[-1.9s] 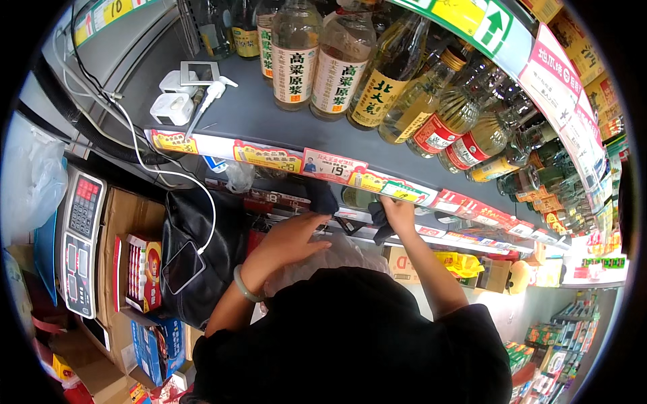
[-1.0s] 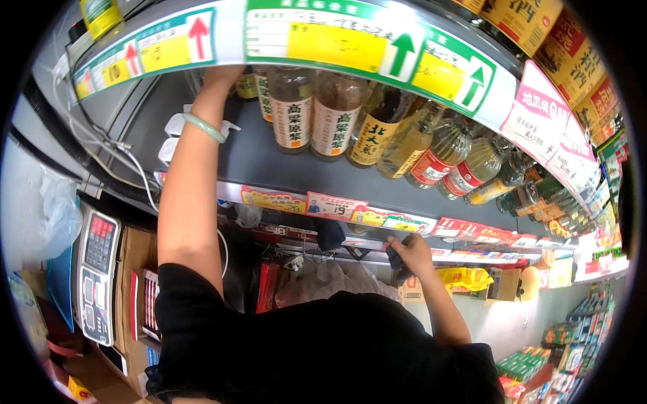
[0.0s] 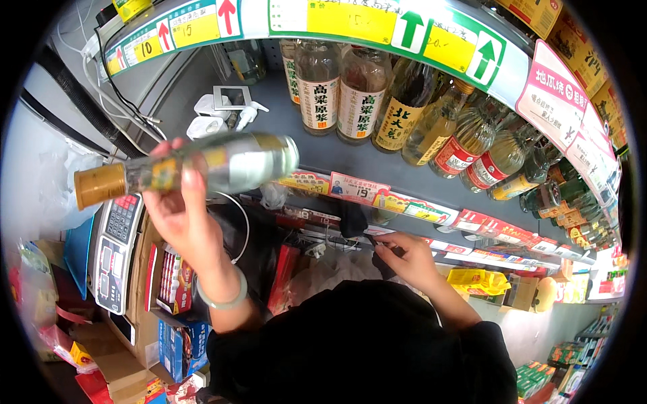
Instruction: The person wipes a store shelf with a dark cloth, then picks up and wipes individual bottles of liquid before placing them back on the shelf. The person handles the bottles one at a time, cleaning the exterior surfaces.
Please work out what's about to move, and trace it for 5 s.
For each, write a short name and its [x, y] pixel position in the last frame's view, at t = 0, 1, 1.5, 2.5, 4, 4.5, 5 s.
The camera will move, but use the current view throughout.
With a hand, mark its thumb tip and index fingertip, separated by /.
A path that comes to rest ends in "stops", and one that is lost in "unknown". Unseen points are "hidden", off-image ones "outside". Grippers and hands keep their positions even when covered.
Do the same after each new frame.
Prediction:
dark cloth: [385, 263] [421, 257] [432, 241] [418, 270] [436, 271] [435, 247] [438, 251]
clear bottle with yellow label and gold cap: [197, 169] [432, 238] [411, 224] hidden hidden hidden hidden
clear bottle with pale green label: [246, 61] [246, 61] [246, 61] [239, 85] [445, 254] [444, 236] hidden
left hand: [189, 168]/[161, 148] [367, 279]/[364, 270] [249, 100]/[230, 84] [238, 64]/[222, 63] [378, 270]/[387, 239] [353, 273]/[351, 254] [348, 275]/[346, 256]
right hand: [378, 251]/[379, 239] [426, 240]/[433, 233] [432, 219]/[436, 210] [414, 249]/[419, 243] [442, 254]/[448, 248] [441, 229]/[442, 235] [442, 217]/[448, 210]

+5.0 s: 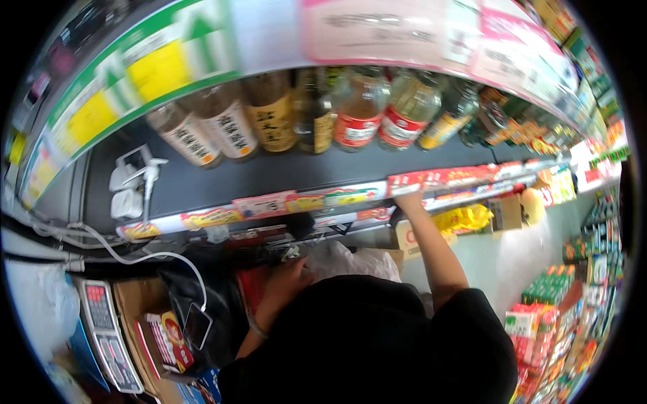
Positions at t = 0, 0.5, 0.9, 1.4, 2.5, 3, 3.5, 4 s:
dark cloth: [397, 216] [398, 240] [364, 254] [364, 258] [359, 252] [342, 252] [331, 257] [336, 256]
white pump dispenser and small white frame: [144, 167] [144, 167] [136, 169] [137, 156] [146, 146] [152, 221] [39, 307] hidden
left hand: [313, 277]/[305, 259] [271, 263]/[266, 248] [152, 189]/[147, 186] [141, 170]/[130, 168] [146, 166]/[143, 162] [158, 245]/[140, 234] [45, 309]/[37, 283] unknown
right hand: [387, 182]/[392, 172] [389, 211]/[391, 215] [351, 233]/[354, 234] [353, 237]/[355, 239] [345, 234]/[348, 234] [329, 239]/[333, 236] [316, 247]/[319, 242] [325, 245]/[328, 240]

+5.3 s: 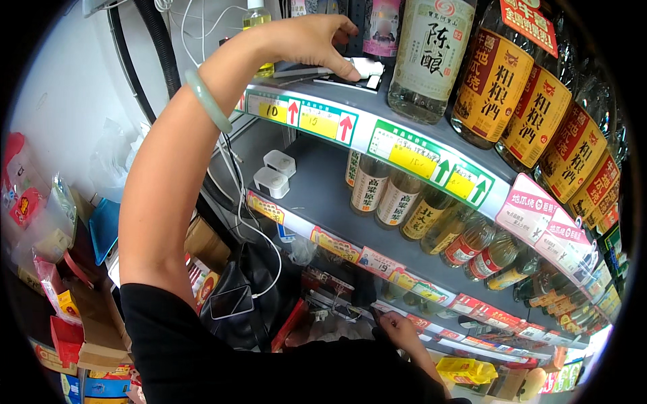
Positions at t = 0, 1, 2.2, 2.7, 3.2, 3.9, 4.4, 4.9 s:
dark cloth: [382, 334] [386, 333] [360, 311] [319, 187] [313, 173] [308, 165] [316, 171] [315, 190]
left hand: [354, 75]/[351, 33] [294, 206]/[296, 202] [276, 189]/[284, 186] [286, 203]/[272, 184] [297, 174]/[270, 154] [294, 175]/[273, 157] [301, 235]/[285, 205] [289, 190]/[258, 167]
right hand: [381, 320]/[382, 320] [388, 314]/[384, 318] [370, 313]/[364, 297] [333, 183]/[347, 167] [315, 151]/[317, 145] [303, 145]/[303, 137] [296, 136]/[296, 132] [308, 168]/[310, 159]

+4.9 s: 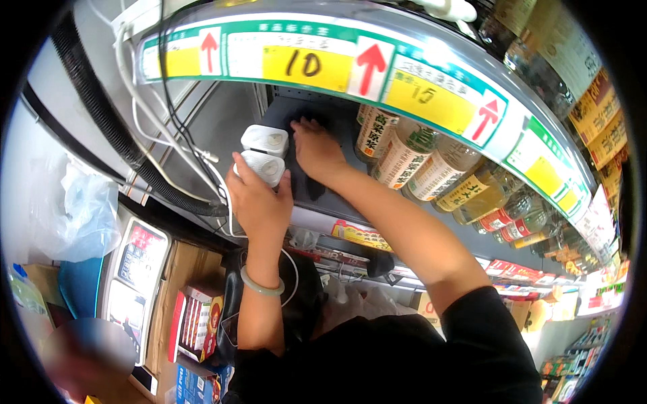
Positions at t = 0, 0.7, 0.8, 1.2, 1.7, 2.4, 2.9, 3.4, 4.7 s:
dark cloth: [311, 162] [298, 180] [309, 175] [257, 172] [296, 180] [355, 196] [316, 171] hidden [261, 138]
small white plastic box: [261, 168] [251, 163] [243, 159] [228, 154] [242, 150] [252, 187] stops
small white plastic box: [265, 140] [265, 140] [265, 140] [265, 140] [265, 140] [265, 140] [245, 123] [229, 125] [225, 117]
left hand: [285, 174]/[236, 153] [271, 166]/[221, 152] [266, 161]/[215, 150] [215, 153]/[214, 146] [229, 148]/[218, 144] [296, 153]/[237, 124] [265, 133]/[219, 115] [244, 118]/[205, 104] [249, 116]/[192, 101]
right hand: [298, 136]/[297, 124] [308, 176]/[295, 168] [316, 186]/[303, 178] [271, 176]/[262, 163] [292, 210]/[284, 195] [351, 227]/[346, 208] [310, 198]/[301, 183] [255, 120]/[254, 110] [237, 143]/[235, 134]

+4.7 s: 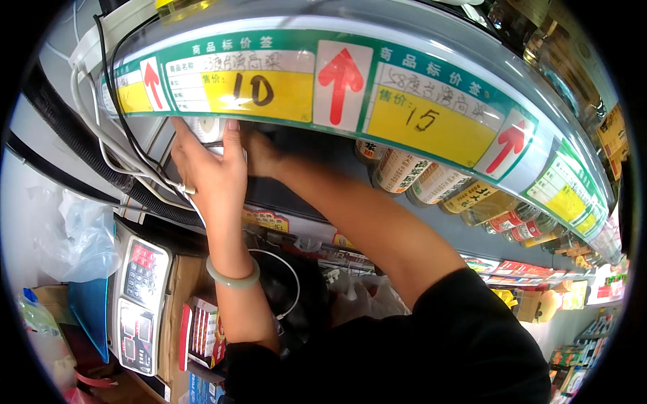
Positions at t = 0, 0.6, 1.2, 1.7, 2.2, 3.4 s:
dark cloth: [255, 141] [324, 198] [266, 121] [262, 118] [250, 112] [400, 282]
small white plastic box: [208, 130] [250, 147] [259, 153] stops
left hand: [235, 125]/[175, 115] [269, 155]/[224, 134] [278, 163]/[234, 144] [278, 161]/[237, 147] [274, 145]/[234, 132] [392, 285]/[390, 281]
right hand: [231, 150]/[228, 139] [335, 227]/[321, 211] [273, 101]/[267, 90] [258, 102]/[250, 98] [252, 98]/[246, 97] [410, 290]/[409, 276]

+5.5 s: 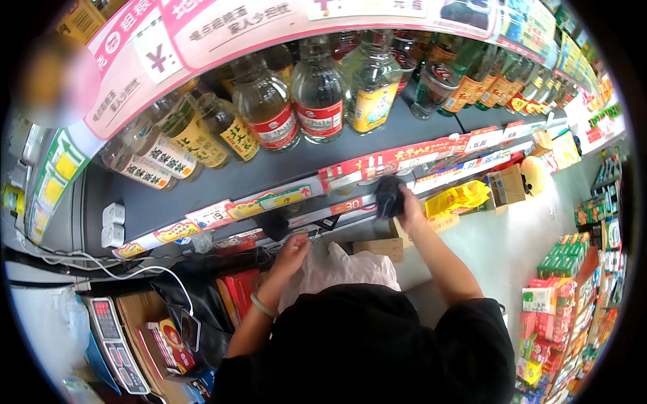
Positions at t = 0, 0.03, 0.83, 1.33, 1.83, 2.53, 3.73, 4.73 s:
dark cloth: [388, 197] [393, 192] [390, 188] [387, 184] [394, 183] [396, 199] [301, 242] [157, 161]
clear liquor bottle with white and green label: [123, 162] [123, 162] [123, 162] [123, 162] [123, 162] [137, 141] [88, 184] [88, 184]
clear liquor bottle with white label: [136, 165] [136, 165] [136, 165] [136, 165] [136, 165] [136, 165] [137, 158] [103, 203]
left hand: [309, 243]/[307, 236] [304, 241]/[301, 235] [253, 213]/[251, 211] [258, 211]/[252, 204] [199, 244]/[208, 233] [151, 155]/[133, 144] [153, 157]/[133, 148] [119, 198]/[102, 198]
right hand: [395, 190]/[386, 191] [397, 185]/[390, 185] [394, 188]/[398, 184] [389, 183]/[393, 180] [405, 177]/[405, 178] [416, 191]/[407, 189] [326, 220]/[301, 219] [158, 179]/[154, 166]

